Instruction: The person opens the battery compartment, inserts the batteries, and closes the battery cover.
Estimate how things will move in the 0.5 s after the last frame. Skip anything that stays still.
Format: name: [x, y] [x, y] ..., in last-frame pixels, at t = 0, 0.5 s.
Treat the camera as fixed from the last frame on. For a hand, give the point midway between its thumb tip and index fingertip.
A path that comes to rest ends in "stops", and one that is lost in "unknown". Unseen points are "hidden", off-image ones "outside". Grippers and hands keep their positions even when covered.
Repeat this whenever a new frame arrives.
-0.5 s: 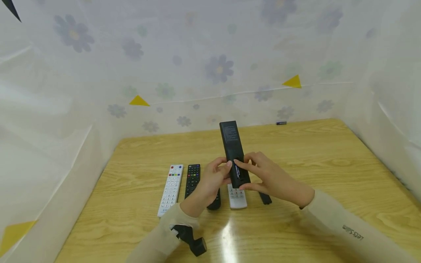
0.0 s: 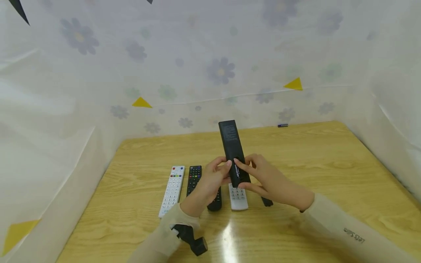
right hand: [239, 174] [262, 136]

